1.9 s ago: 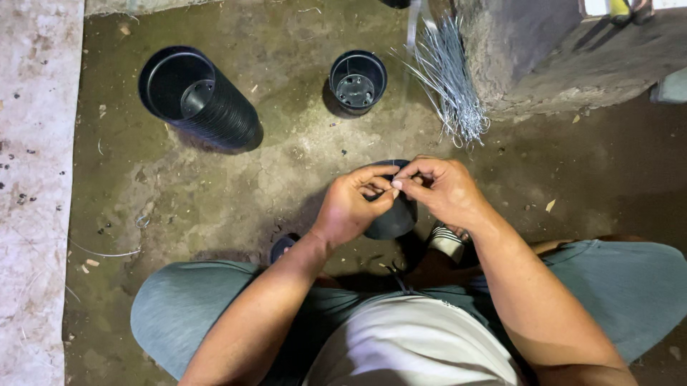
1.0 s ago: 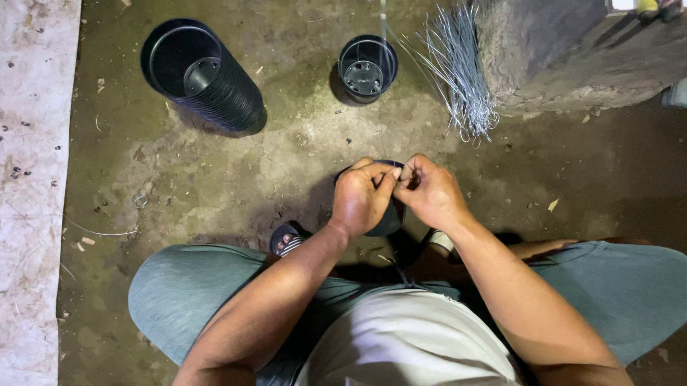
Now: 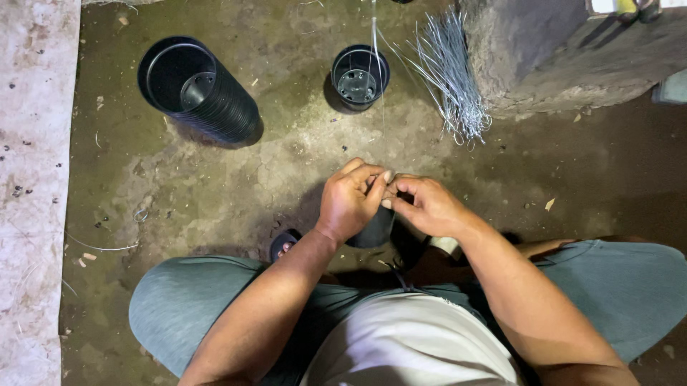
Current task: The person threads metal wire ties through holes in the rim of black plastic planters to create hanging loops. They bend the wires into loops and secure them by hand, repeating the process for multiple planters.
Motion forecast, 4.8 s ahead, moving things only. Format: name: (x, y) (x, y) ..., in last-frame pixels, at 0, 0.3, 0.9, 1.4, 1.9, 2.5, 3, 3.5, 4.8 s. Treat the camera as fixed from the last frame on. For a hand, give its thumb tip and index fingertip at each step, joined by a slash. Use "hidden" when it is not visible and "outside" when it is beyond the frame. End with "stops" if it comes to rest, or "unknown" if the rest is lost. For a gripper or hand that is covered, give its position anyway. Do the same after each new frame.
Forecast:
black plastic planter: (370, 214) (369, 199) (364, 194) (358, 190) (362, 192) (363, 193) (363, 193) (365, 193) (391, 147)
metal wire hanger: (380, 77) (365, 84) (378, 73) (369, 74) (360, 73) (360, 74) (360, 73) (351, 74) (371, 92)
left hand: (386, 176)/(386, 173) (373, 162)/(371, 160) (359, 148)/(359, 143) (318, 124)/(328, 127) (313, 120)/(325, 127) (315, 121)/(327, 129) (315, 122)/(326, 131) (317, 123)/(328, 133) (399, 190)/(401, 180)
right hand: (382, 204)/(384, 197) (434, 148)/(462, 130) (445, 145)/(449, 141) (440, 161)/(433, 148) (422, 160)/(417, 152) (419, 159)/(415, 153) (419, 158)/(415, 153) (412, 167)/(411, 161) (407, 187)/(416, 177)

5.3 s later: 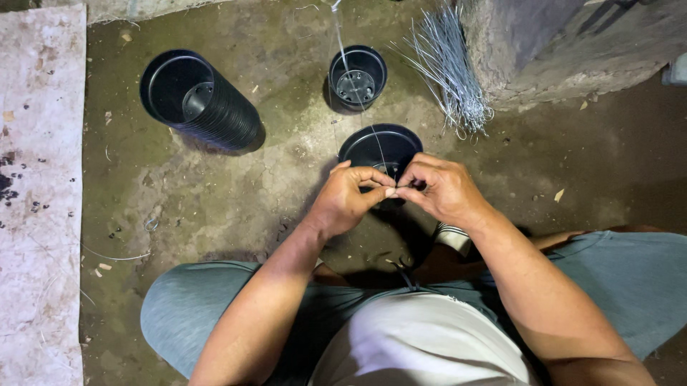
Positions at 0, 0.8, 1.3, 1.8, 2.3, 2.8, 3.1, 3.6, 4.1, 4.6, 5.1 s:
black plastic planter: (380, 161) (385, 200) (372, 206) (374, 211) (374, 206) (372, 203) (373, 180) (374, 155) (372, 163) (382, 105) (360, 79)
metal wire hanger: (354, 88) (356, 91) (327, 99) (343, 97) (338, 90) (344, 94) (344, 101) (305, 148) (321, 147) (354, 82) hidden
left hand: (391, 194)/(393, 191) (392, 190)/(391, 170) (381, 175)/(384, 179) (389, 181)/(387, 178) (381, 174)/(380, 171) (386, 187)/(385, 180) (376, 181)/(375, 177) (301, 123)/(261, 100) (296, 131)/(282, 98) (298, 119)/(237, 75) (279, 108)/(213, 64)
right hand: (397, 193)/(404, 184) (397, 181)/(397, 180) (389, 192)/(390, 189) (388, 189)/(396, 183) (392, 198)/(387, 188) (391, 207)/(388, 195) (402, 199)/(399, 184) (396, 195)/(390, 188) (394, 198)/(386, 190) (379, 141)/(378, 136) (359, 109)/(363, 108)

